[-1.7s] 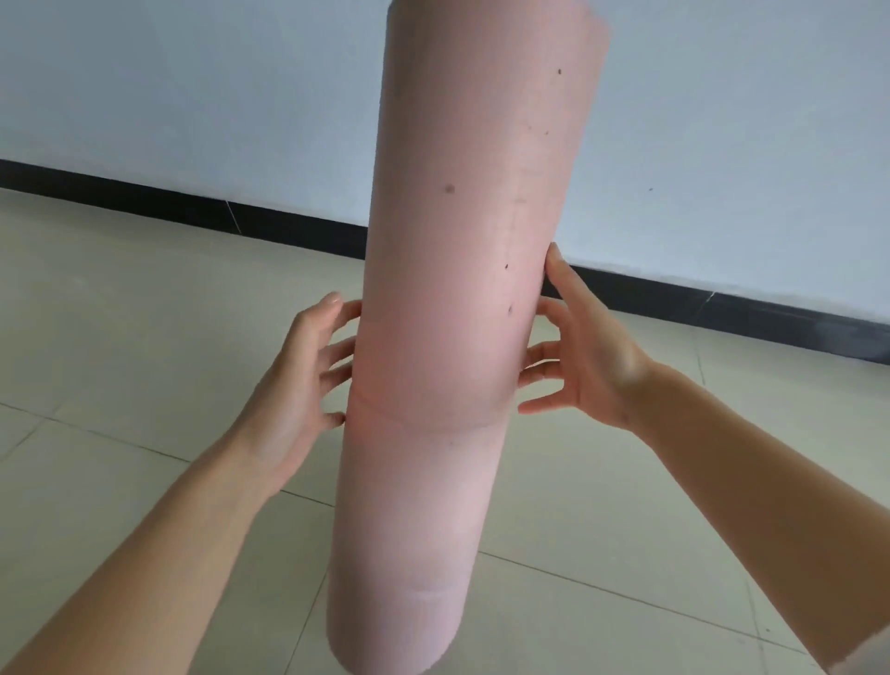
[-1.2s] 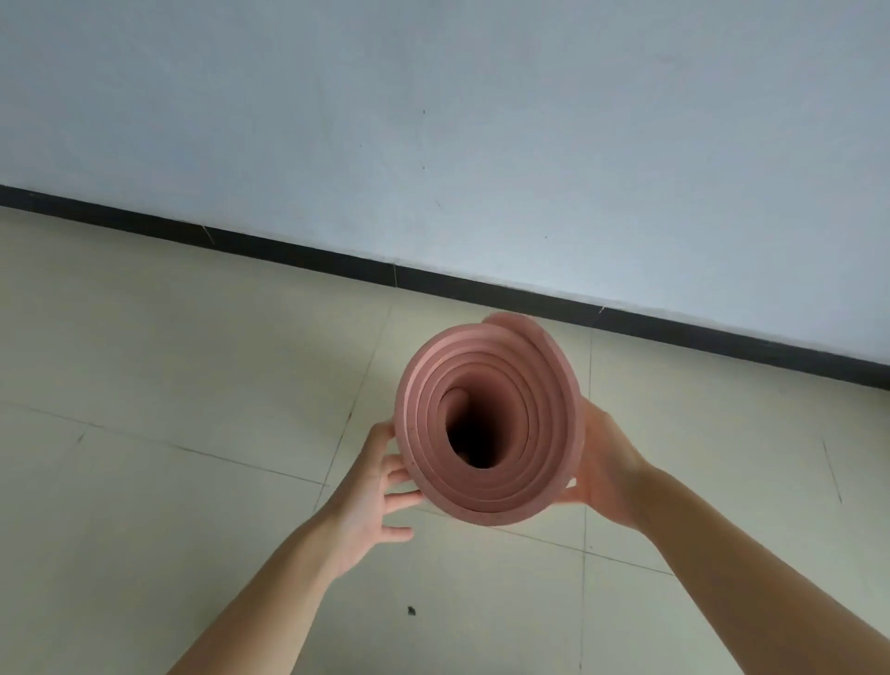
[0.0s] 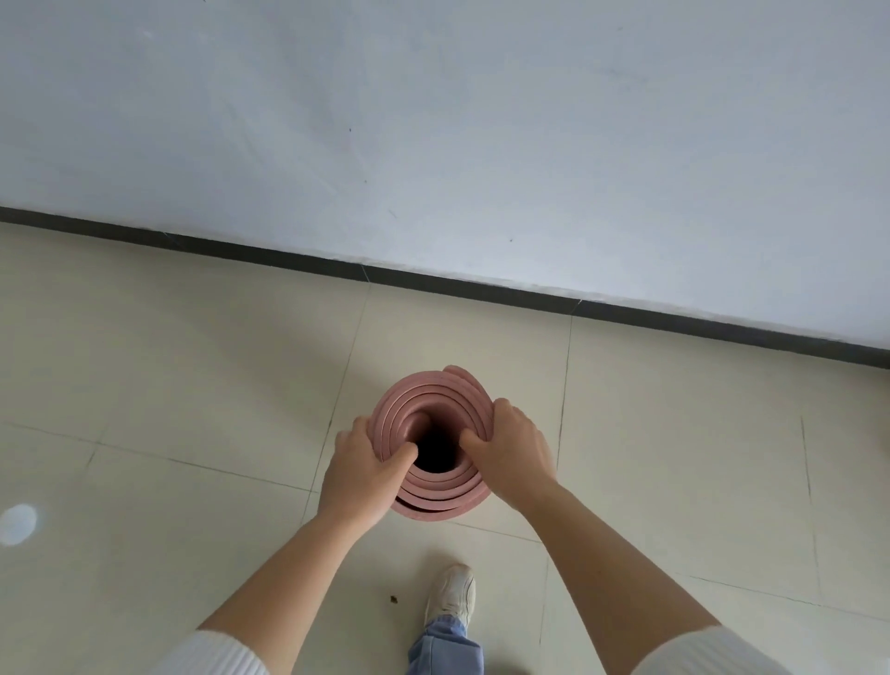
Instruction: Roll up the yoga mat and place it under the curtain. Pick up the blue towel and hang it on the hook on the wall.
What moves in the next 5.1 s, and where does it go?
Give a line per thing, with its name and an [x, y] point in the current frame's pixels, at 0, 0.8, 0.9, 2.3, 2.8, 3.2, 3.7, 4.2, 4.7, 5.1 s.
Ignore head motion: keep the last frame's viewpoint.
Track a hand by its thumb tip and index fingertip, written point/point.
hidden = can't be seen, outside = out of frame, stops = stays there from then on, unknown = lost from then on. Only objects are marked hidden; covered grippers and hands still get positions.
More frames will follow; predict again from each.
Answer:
pink rolled yoga mat: [435, 443] outside outside outside outside outside stops
left hand: [415, 443]/[395, 436] outside outside outside outside outside outside unknown
right hand: [470, 427]/[490, 426] outside outside outside outside outside outside outside outside outside

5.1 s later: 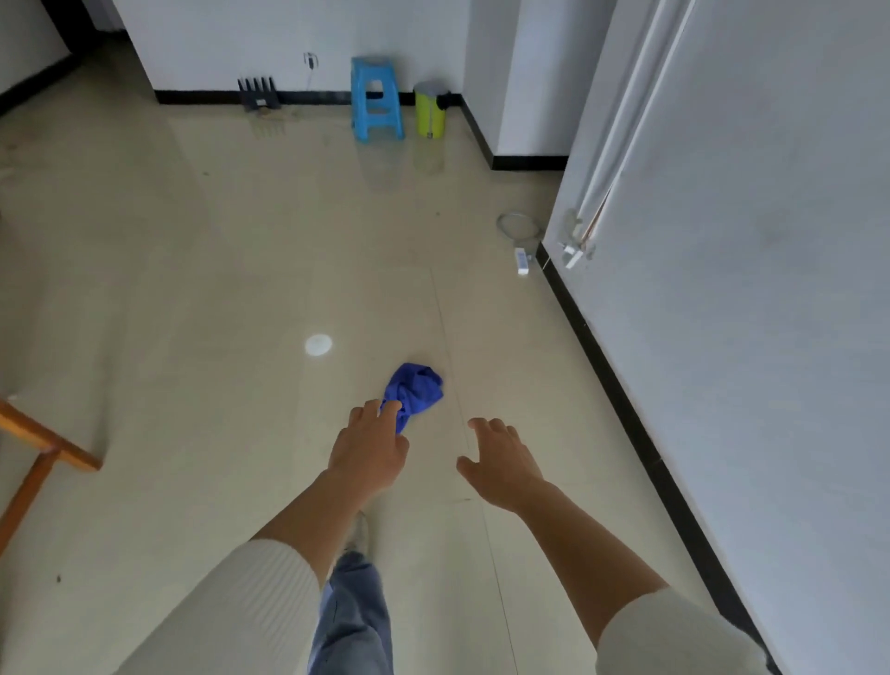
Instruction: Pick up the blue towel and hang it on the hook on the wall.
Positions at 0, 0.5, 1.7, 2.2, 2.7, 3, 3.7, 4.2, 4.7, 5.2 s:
blue towel: [413, 390] [413, 390] [417, 337] [430, 298] [614, 523] outside hidden hidden hidden hidden
left hand: [398, 432]/[397, 400] [378, 362]/[380, 354] [399, 313]/[402, 318] [460, 235]/[464, 244] [835, 487]/[822, 520] unknown
right hand: [461, 456]/[471, 421] [427, 373]/[436, 364] [434, 334]/[432, 332] [459, 303]/[460, 296] [736, 573]/[770, 562] unknown

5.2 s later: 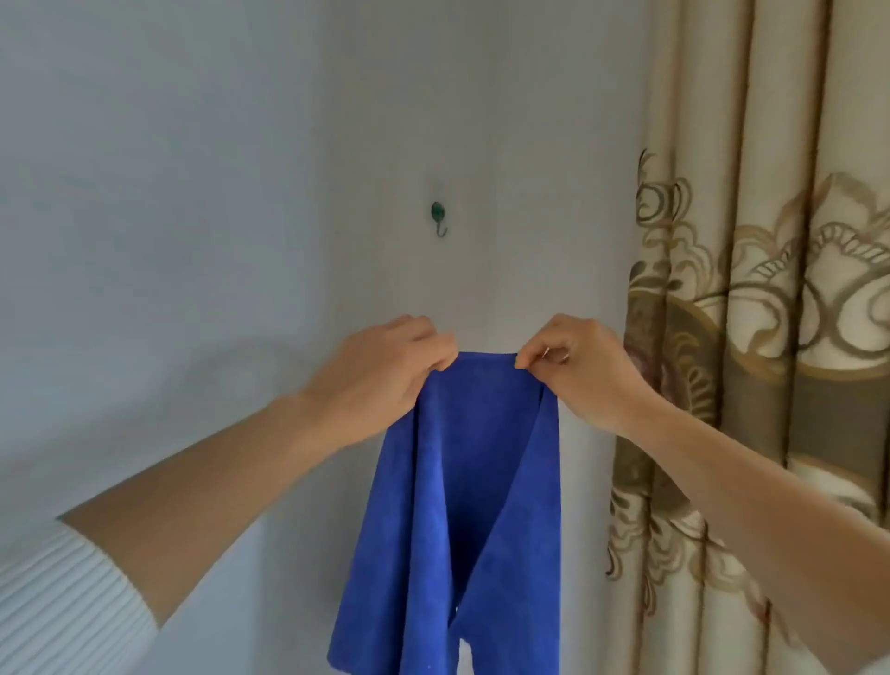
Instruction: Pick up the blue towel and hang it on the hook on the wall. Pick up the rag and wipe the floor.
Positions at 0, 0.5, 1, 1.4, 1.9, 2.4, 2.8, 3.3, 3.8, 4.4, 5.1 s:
blue towel: [466, 508] [451, 369] [447, 364] [459, 378] [470, 375] hidden hidden hidden hidden hidden hidden
left hand: [409, 363]/[431, 367] [382, 267]/[413, 255] [416, 248]/[409, 252] [418, 301]/[424, 277] [275, 408]/[267, 358] unknown
right hand: [537, 358]/[517, 369] [505, 259]/[482, 242] [469, 255]/[455, 250] [473, 265]/[460, 253] [346, 368]/[336, 346] unknown

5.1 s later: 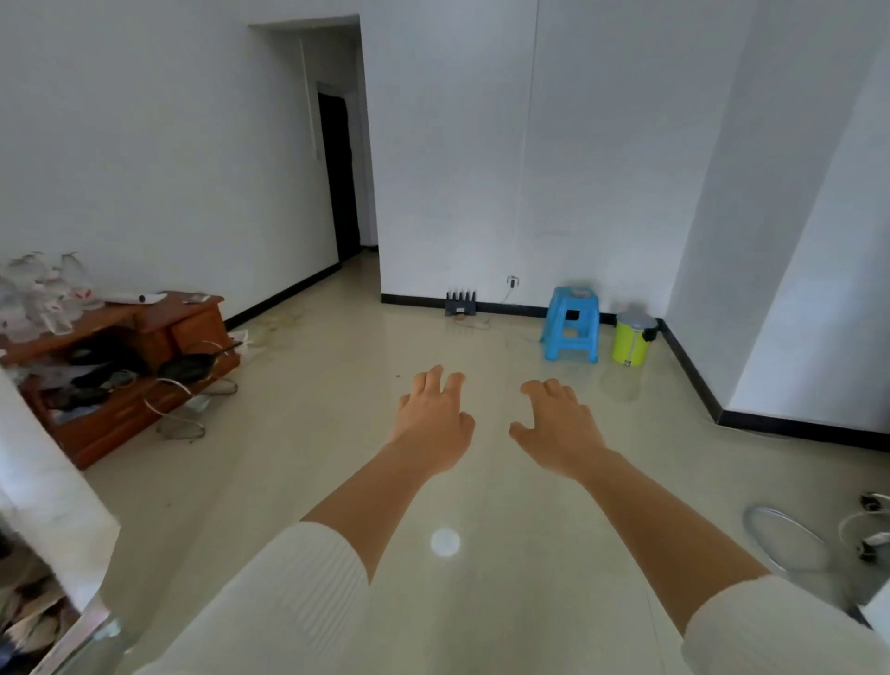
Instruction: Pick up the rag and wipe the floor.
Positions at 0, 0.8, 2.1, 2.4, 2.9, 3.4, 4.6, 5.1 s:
folded grayish rag: [580, 292] [580, 292] [580, 292] [580, 292] [580, 292] [581, 294] [555, 247] [529, 240]
left hand: [461, 407]/[460, 368] [541, 259]/[540, 246] [577, 236]/[573, 231] [579, 246]/[574, 243] [575, 271]/[571, 272] [572, 300]/[563, 298] [551, 245]/[541, 243] [535, 238]/[525, 234]
right hand: [513, 417]/[522, 380] [562, 263]/[570, 253] [596, 237]/[601, 235] [599, 245]/[603, 243] [591, 270]/[593, 271] [584, 290]/[585, 289] [557, 242]/[558, 244] [533, 232]/[535, 231]

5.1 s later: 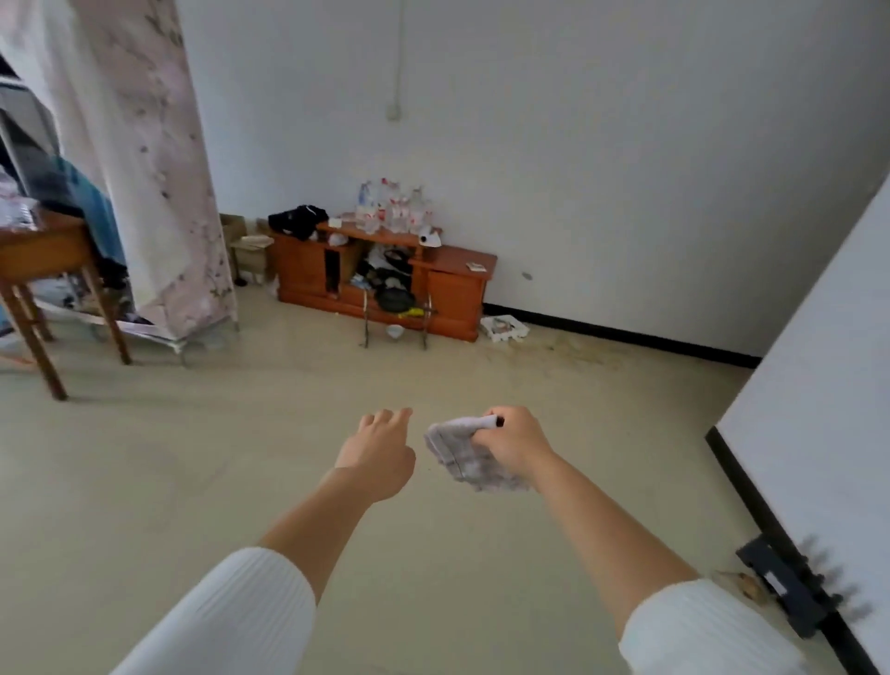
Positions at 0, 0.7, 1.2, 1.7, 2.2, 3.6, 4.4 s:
folded grayish rag: [470, 452] [0, 335] outside outside outside outside outside
left hand: [405, 439]/[407, 397] outside outside outside outside outside outside
right hand: [483, 442]/[484, 442] outside outside outside outside outside outside

